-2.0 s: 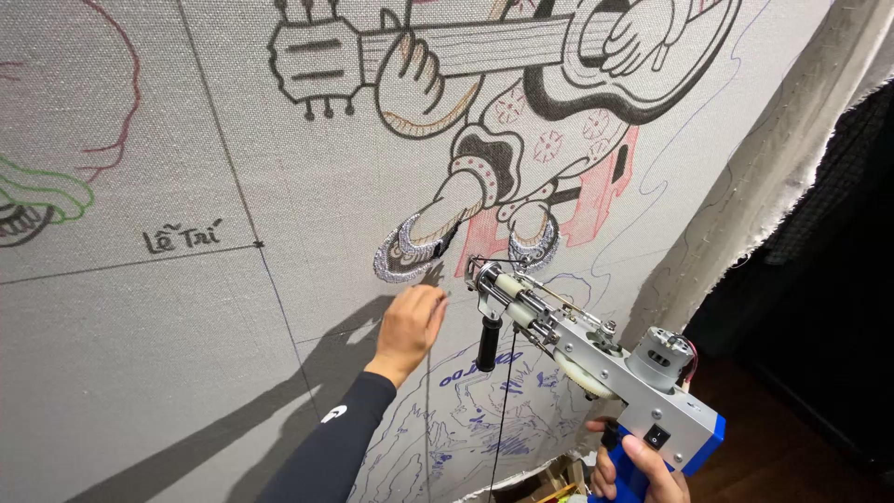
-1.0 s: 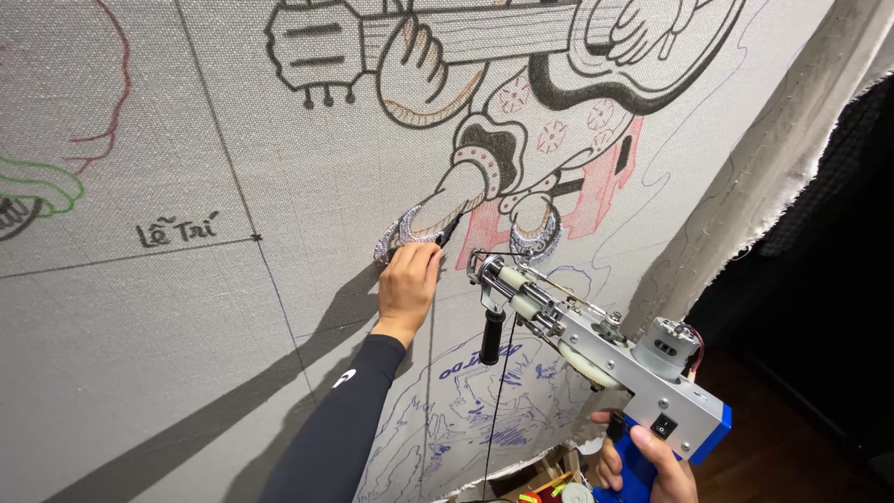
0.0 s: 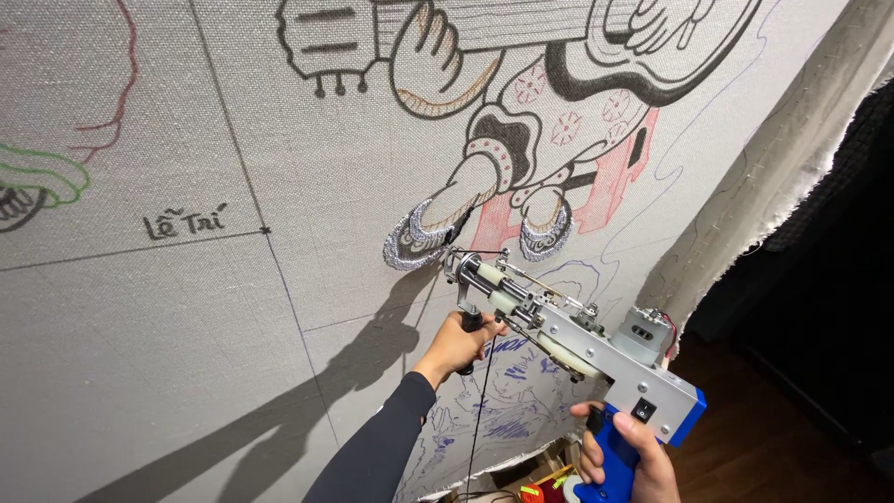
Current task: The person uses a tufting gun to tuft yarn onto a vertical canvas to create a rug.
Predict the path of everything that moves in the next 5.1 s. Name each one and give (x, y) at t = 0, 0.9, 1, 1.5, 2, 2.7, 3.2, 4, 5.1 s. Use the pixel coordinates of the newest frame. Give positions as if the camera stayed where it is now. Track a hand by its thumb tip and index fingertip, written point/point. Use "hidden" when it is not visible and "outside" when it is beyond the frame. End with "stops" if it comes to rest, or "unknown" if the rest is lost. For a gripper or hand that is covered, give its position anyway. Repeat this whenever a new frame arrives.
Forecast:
blue and silver tufting gun: (584, 345) (539, 340) (523, 346) (533, 327) (533, 325) (534, 323) (535, 321) (534, 324) (541, 330)
black yarn strand: (481, 408) (451, 406) (444, 405) (464, 375) stops
left hand: (499, 325)/(500, 328) (467, 307)/(465, 309) (458, 303)/(456, 305) (437, 295)/(417, 312) (443, 289)/(426, 311) (447, 284)/(434, 307) (452, 279)/(440, 300) (459, 277)/(455, 284) (469, 278)/(466, 284)
right hand: (621, 415)/(578, 411) (534, 403)/(521, 394) (510, 405)/(521, 387) (543, 380)/(509, 391) (541, 376)/(510, 388) (536, 374)/(514, 389) (535, 377)/(519, 389) (528, 379)/(518, 381) (544, 385)/(544, 369)

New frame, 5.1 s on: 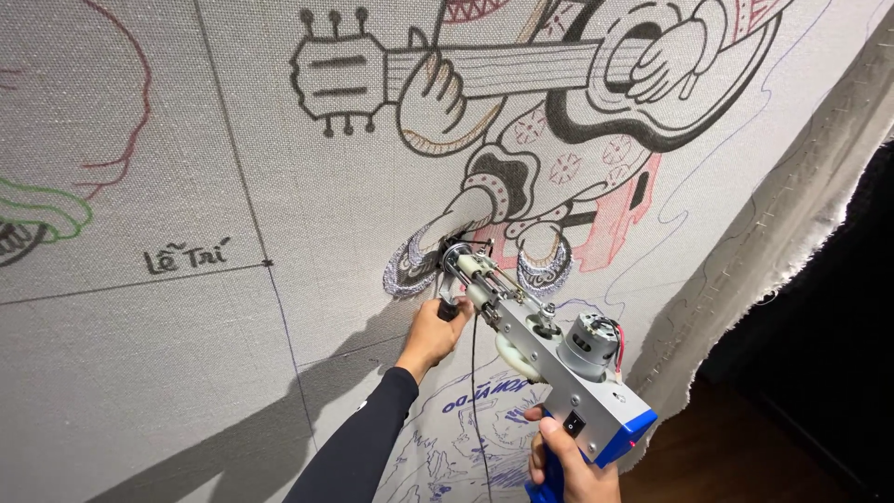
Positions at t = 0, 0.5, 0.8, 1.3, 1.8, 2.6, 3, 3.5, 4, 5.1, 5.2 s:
blue and silver tufting gun: (545, 363) (608, 385) (625, 387) (609, 370) (583, 357) (559, 344) (559, 341) (566, 337) (570, 343) (646, 390) (619, 392)
black yarn strand: (474, 391) (517, 440) (523, 460) (504, 458) (488, 446) (486, 416) (486, 416) (486, 416) (486, 416) outside outside
left hand: (474, 308)/(471, 313) (515, 345)/(515, 346) (523, 352)/(528, 358) (509, 350)/(510, 354) (487, 334)/(489, 338) (475, 312)/(471, 315) (475, 308)/(473, 313) (483, 300)/(478, 305) (485, 300)/(480, 311) (531, 357)/(537, 364) (502, 366)/(508, 373)
right hand: (548, 421)/(548, 404) (636, 468)/(602, 443) (661, 475)/(609, 449) (641, 448)/(592, 439) (604, 425)/(557, 420) (567, 404)/(533, 415) (567, 402)/(535, 413) (575, 397)/(545, 408) (574, 407)/(545, 410) (719, 474)/(646, 454) (730, 473)/(634, 446)

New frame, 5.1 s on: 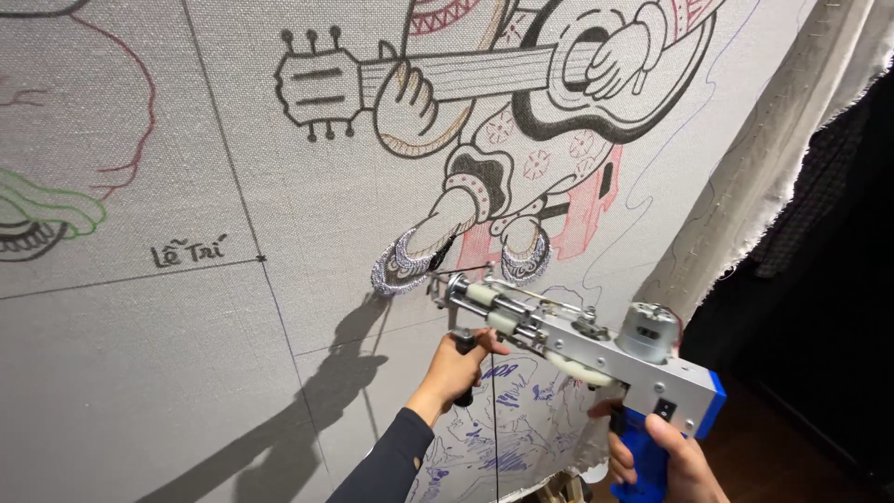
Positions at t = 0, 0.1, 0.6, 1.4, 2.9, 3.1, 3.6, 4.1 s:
blue and silver tufting gun: (595, 355) (571, 358) (389, 385) (403, 392) (408, 426) (407, 426) (407, 426) (422, 408)
black yarn strand: (494, 419) (484, 431) (338, 472) (346, 473) (347, 498) stops
left hand: (494, 333)/(502, 341) (469, 343)/(476, 351) (318, 414)/(323, 417) (331, 411)/(335, 422) (335, 432)/(337, 449) (337, 430)/(336, 449) (335, 429)/(337, 453) (349, 407)/(353, 428)
right hand: (653, 419)/(598, 413) (661, 417)/(586, 406) (437, 276)/(441, 268) (430, 281)/(439, 282) (424, 280)/(433, 282) (427, 294)/(435, 298) (430, 267)/(436, 274) (455, 320)/(453, 325)

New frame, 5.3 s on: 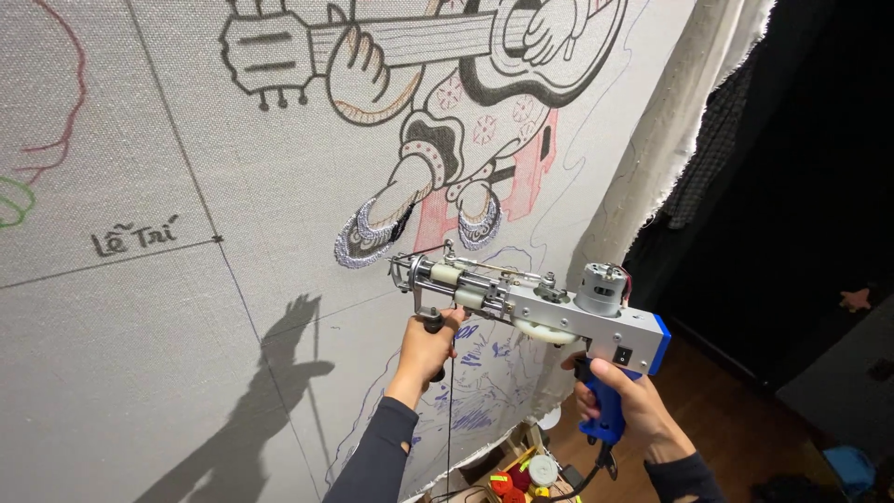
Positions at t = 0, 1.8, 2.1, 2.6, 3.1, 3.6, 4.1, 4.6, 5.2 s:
blue and silver tufting gun: (556, 316) (378, 311) (393, 306) (450, 278) (533, 309) (530, 304) (523, 298) (489, 301) (472, 300)
black yarn strand: (450, 405) hidden (371, 439) (351, 452) (431, 393) (425, 378) (417, 375) (413, 349) (413, 349)
left hand: (461, 310)/(464, 319) (309, 320)/(310, 325) (317, 316)/(327, 322) (365, 298)/(379, 302) (442, 303)/(448, 308) (449, 297)/(447, 309) (445, 295)/(442, 308) (419, 287)/(415, 297) (396, 285)/(375, 299)

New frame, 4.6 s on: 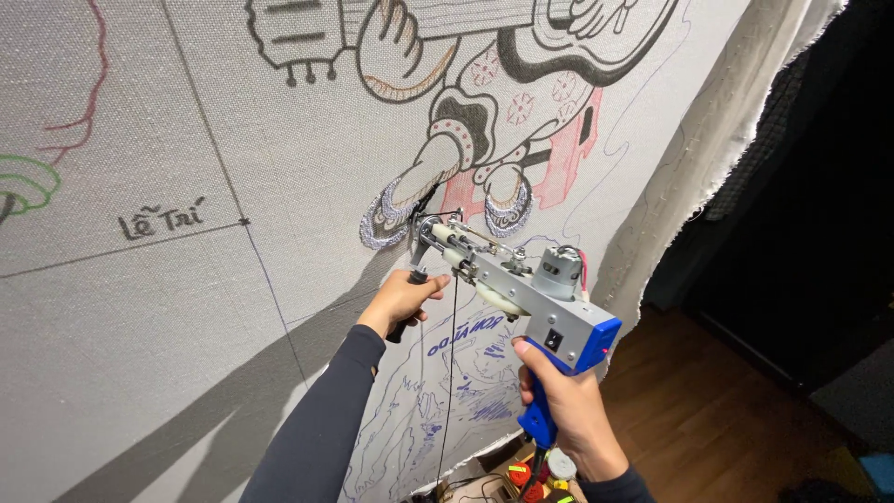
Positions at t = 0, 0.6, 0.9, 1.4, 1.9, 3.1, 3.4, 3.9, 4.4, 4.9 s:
blue and silver tufting gun: (522, 298) (504, 296) (503, 297) (503, 293) (505, 292) (561, 308) (581, 317) (561, 323) (555, 320) (508, 309)
black yarn strand: (451, 370) (451, 370) (451, 370) (451, 370) (451, 370) (458, 358) (474, 366) (462, 377) (454, 377) (434, 361)
left hand: (446, 278)/(441, 288) (422, 275)/(399, 290) (423, 272)/(401, 288) (423, 266)/(398, 283) (427, 265)/(403, 284) (481, 287)/(476, 273) (494, 291)/(497, 298) (477, 313)/(479, 318) (472, 315)/(471, 318) (439, 284)/(439, 289)
right hand: (520, 349)/(516, 349) (498, 342)/(484, 354) (492, 343)/(483, 354) (495, 339)/(485, 352) (497, 341)/(490, 355) (575, 368)/(548, 365) (595, 383)/(563, 378) (577, 385)/(549, 383) (568, 377)/(541, 379) (502, 358)/(488, 359)

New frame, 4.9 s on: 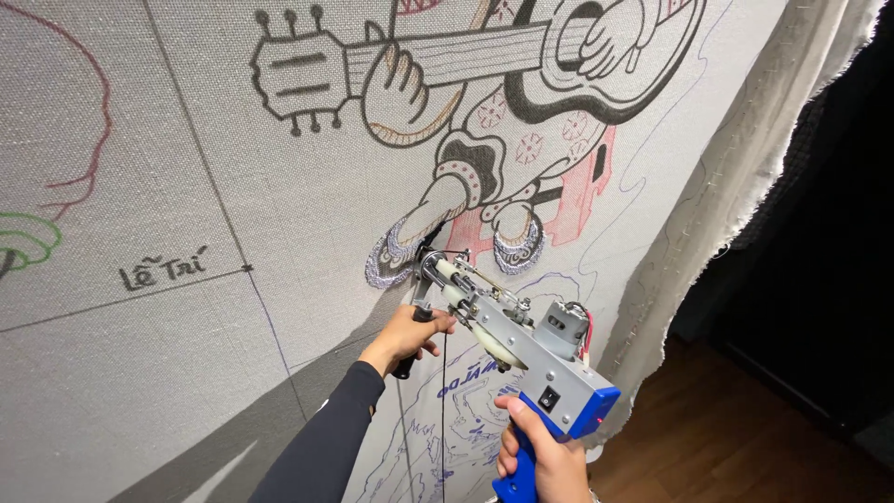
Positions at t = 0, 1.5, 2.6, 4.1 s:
blue and silver tufting gun: (522, 349) (528, 334) (542, 322) (588, 343)
black yarn strand: (444, 412) (471, 368) (471, 368) (498, 409)
left hand: (452, 320)/(451, 324) (456, 298)/(453, 304) (466, 286)/(465, 288) (496, 333)/(499, 337)
right hand: (516, 405)/(502, 404) (518, 385)/(513, 397) (539, 375)/(526, 374) (615, 413)/(580, 407)

